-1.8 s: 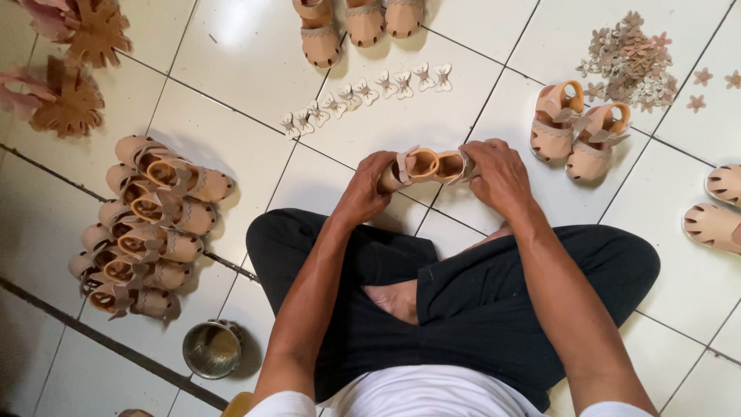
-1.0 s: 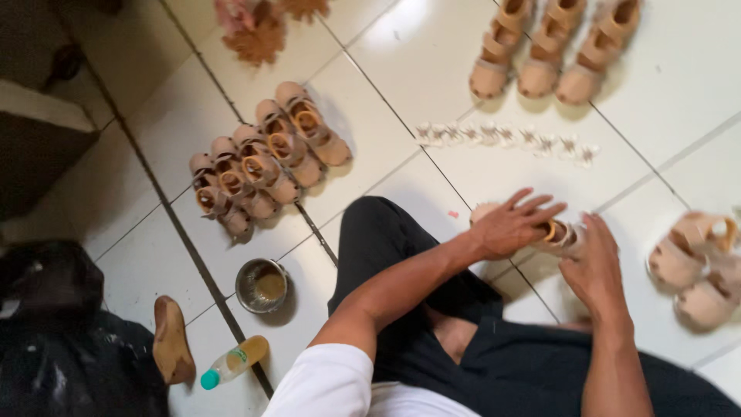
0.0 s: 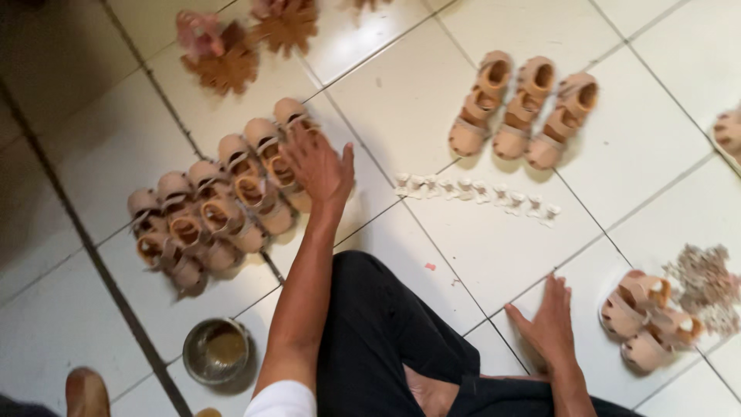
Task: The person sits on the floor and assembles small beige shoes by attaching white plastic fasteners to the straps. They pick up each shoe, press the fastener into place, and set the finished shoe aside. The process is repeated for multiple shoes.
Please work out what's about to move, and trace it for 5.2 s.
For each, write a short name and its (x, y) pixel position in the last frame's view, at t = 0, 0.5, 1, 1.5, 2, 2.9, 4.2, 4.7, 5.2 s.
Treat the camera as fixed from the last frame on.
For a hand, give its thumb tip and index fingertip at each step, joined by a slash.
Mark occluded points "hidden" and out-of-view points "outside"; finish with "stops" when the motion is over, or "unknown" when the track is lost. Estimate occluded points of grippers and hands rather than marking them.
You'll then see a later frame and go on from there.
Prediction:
small beige sandal: (551, 139) (551, 139) (553, 171) (514, 291) (453, 236) (445, 225) stops
small beige sandal: (577, 95) (577, 95) (603, 123) (551, 277) (525, 271) (496, 276) stops
white bow-shaped fastener: (551, 214) (551, 214) (551, 214) (551, 214) (551, 214) (567, 253) (494, 300) (485, 294) (489, 292)
left hand: (353, 139)/(318, 126) (471, 259)/(469, 241) (478, 248)/(476, 236) (467, 315)/(497, 297) (425, 262)/(445, 233) (461, 296)/(479, 256) (477, 277)/(475, 250) (479, 288)/(475, 283) (482, 288)/(478, 281)
right hand: (502, 301)/(550, 268) (542, 178)/(584, 148) (565, 159)/(592, 151) (537, 311)/(541, 282) (518, 281)/(526, 277) (552, 244)/(563, 253) (499, 304)/(512, 288) (488, 295)/(490, 291) (495, 294)/(495, 292)

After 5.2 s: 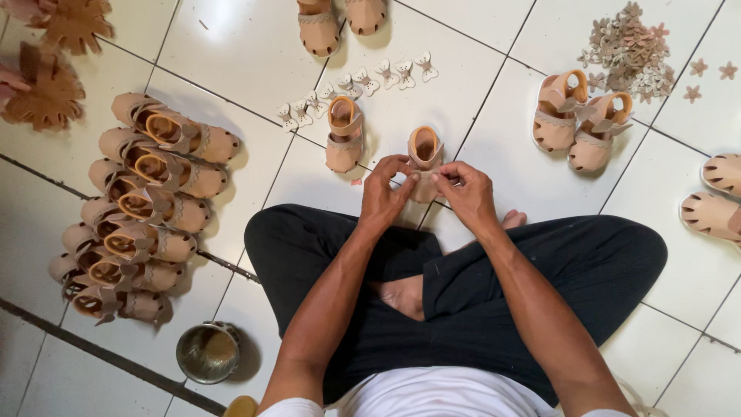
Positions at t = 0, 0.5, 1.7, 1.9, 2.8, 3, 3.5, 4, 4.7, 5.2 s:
small beige sandal: (344, 136) (344, 136) (344, 136) (344, 136) (344, 136) (344, 136) (344, 136) (344, 136) (369, 144) (408, 148)
small beige sandal: (425, 162) (424, 163) (426, 175) (415, 195) (436, 260) (438, 278) (430, 282) (453, 188) (489, 104) (489, 104)
white bow-shaped fastener: (424, 176) (425, 172) (430, 162) (419, 181) (437, 268) (448, 291) (436, 302) (455, 187) (491, 99) (491, 99)
white bow-shaped fastener: (426, 67) (426, 67) (426, 67) (426, 67) (426, 67) (426, 67) (426, 67) (426, 67) (424, 69) (447, 138)
left hand: (417, 176)/(412, 171) (415, 171)/(410, 167) (394, 154)/(405, 159) (387, 158)/(426, 162) (406, 194)/(443, 191) (408, 205)/(446, 197) (395, 213)/(433, 204) (398, 186)/(387, 167) (380, 183)/(366, 153) (419, 185)/(408, 152)
right hand: (433, 175)/(435, 173) (437, 169)/(442, 167) (432, 188)/(446, 174) (428, 209)/(432, 188) (453, 287)/(452, 270) (469, 323)/(460, 289) (464, 325)/(454, 296) (465, 186)/(461, 186) (411, 59)/(432, 54) (442, 145)/(446, 140)

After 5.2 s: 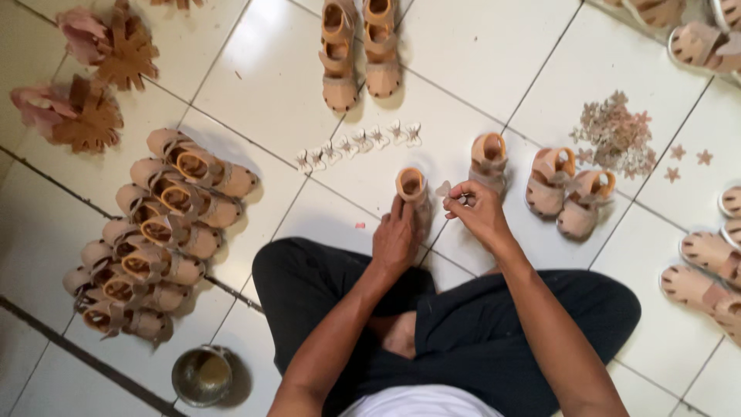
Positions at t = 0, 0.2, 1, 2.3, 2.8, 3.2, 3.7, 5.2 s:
small beige sandal: (411, 197) (410, 194) (412, 196) (411, 205) (412, 260) (417, 278) (424, 291) (418, 243)
white bow-shaped fastener: (447, 192) (425, 220) (412, 202) (411, 198) (418, 258) (419, 282) (428, 290) (419, 238)
left hand: (419, 230)/(410, 200) (406, 222)/(400, 209) (404, 201)/(400, 200) (385, 191)/(394, 196) (384, 222)/(419, 223) (392, 236)/(424, 234) (402, 245)/(429, 244) (390, 211)/(422, 208)
right hand: (442, 198)/(446, 193) (428, 221)/(433, 204) (422, 199)/(426, 197) (414, 215)/(430, 204) (434, 284)/(435, 246) (429, 295)/(428, 280) (444, 308)/(439, 294) (436, 247)/(443, 226)

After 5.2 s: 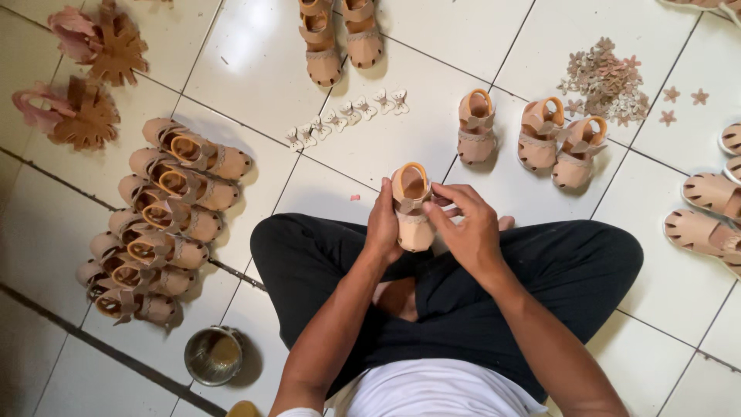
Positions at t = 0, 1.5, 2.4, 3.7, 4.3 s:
small beige sandal: (412, 207) (416, 205) (394, 173) (385, 126) (243, 130)
small beige sandal: (476, 126) (476, 126) (456, 156) (353, 104) (187, 101)
white bow-shaped fastener: (477, 120) (477, 120) (465, 158) hidden hidden
white bow-shaped fastener: (412, 202) (415, 198) (384, 176) hidden hidden
left hand: (383, 179)/(415, 176) (388, 176)/(412, 167) (384, 200)/(377, 162) (356, 166)/(355, 160) (406, 165)/(407, 163)
right hand: (429, 207)/(434, 184) (431, 203)/(438, 179) (473, 177)/(469, 134) (377, 132)/(382, 105) (231, 138)/(230, 106)

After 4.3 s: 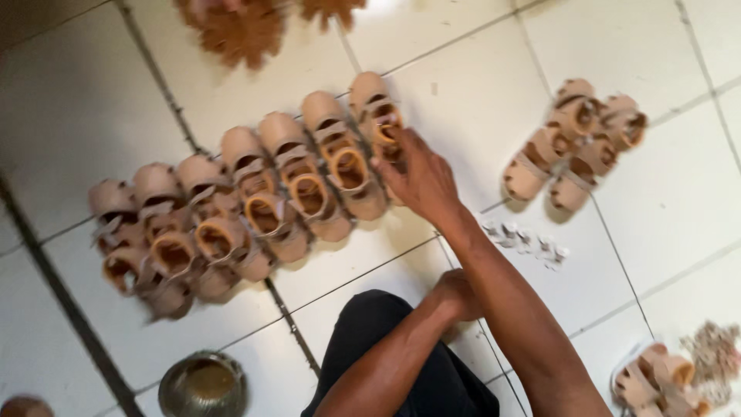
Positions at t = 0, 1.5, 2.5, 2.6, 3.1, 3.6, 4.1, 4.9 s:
small beige sandal: (575, 183) (480, 297) (479, 284) (492, 291) (485, 294) stops
small beige sandal: (619, 125) (518, 331) (515, 331) (515, 331) (506, 316) stops
white bow-shaped fastener: (559, 256) (559, 256) (567, 269) (581, 289) (519, 347) (514, 345) (509, 334) (510, 329)
left hand: (502, 299)/(496, 289) (467, 310)/(490, 287) (476, 311)/(476, 257) (485, 309)/(493, 270) (476, 339)/(482, 315) (507, 347)/(505, 328) (505, 328)/(501, 321) (505, 328)/(500, 322)
right hand: (376, 163)/(396, 128) (505, 349)/(539, 305) (555, 252)/(563, 259) (565, 272)/(571, 276) (519, 351)/(529, 339) (512, 346)/(521, 327) (514, 336)/(516, 333) (516, 332)/(519, 330)

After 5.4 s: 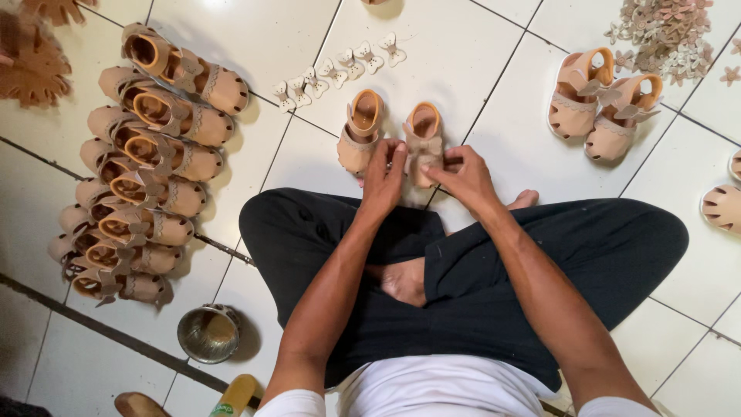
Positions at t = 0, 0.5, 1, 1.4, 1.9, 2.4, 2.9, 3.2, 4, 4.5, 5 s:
small beige sandal: (360, 132) (360, 132) (360, 132) (360, 132) (360, 132) (360, 132) (360, 132) (360, 132) (360, 132) (360, 132) (418, 130)
small beige sandal: (424, 142) (416, 185) (430, 207) (430, 211) (432, 200) (426, 187) (475, 136) (493, 91) stops
white bow-shaped fastener: (425, 145) (429, 190) (430, 213) (430, 216) (431, 200) (427, 181) (478, 128) (493, 88) stops
white bow-shaped fastener: (284, 96) (284, 96) (284, 96) (284, 96) (284, 96) (284, 96) (284, 96) (284, 96) (290, 102) (411, 157) (433, 155)
left hand: (404, 146)/(405, 146) (381, 146)/(430, 150) (398, 155)/(435, 157) (402, 155)/(440, 159) (398, 156)/(427, 149) (387, 153)/(428, 148) (408, 148)/(416, 138) (312, 102)/(291, 86) (290, 107)/(290, 113) (396, 154)/(386, 135) (420, 137)/(389, 102)
right hand: (426, 169)/(445, 153) (450, 208)/(461, 163) (447, 238)/(441, 220) (460, 244)/(452, 226) (455, 222)/(452, 205) (452, 220)/(472, 173) (474, 143)/(490, 118) (436, 142)/(442, 110) (432, 159)/(440, 127) (436, 159)/(434, 154) (442, 153)/(439, 150)

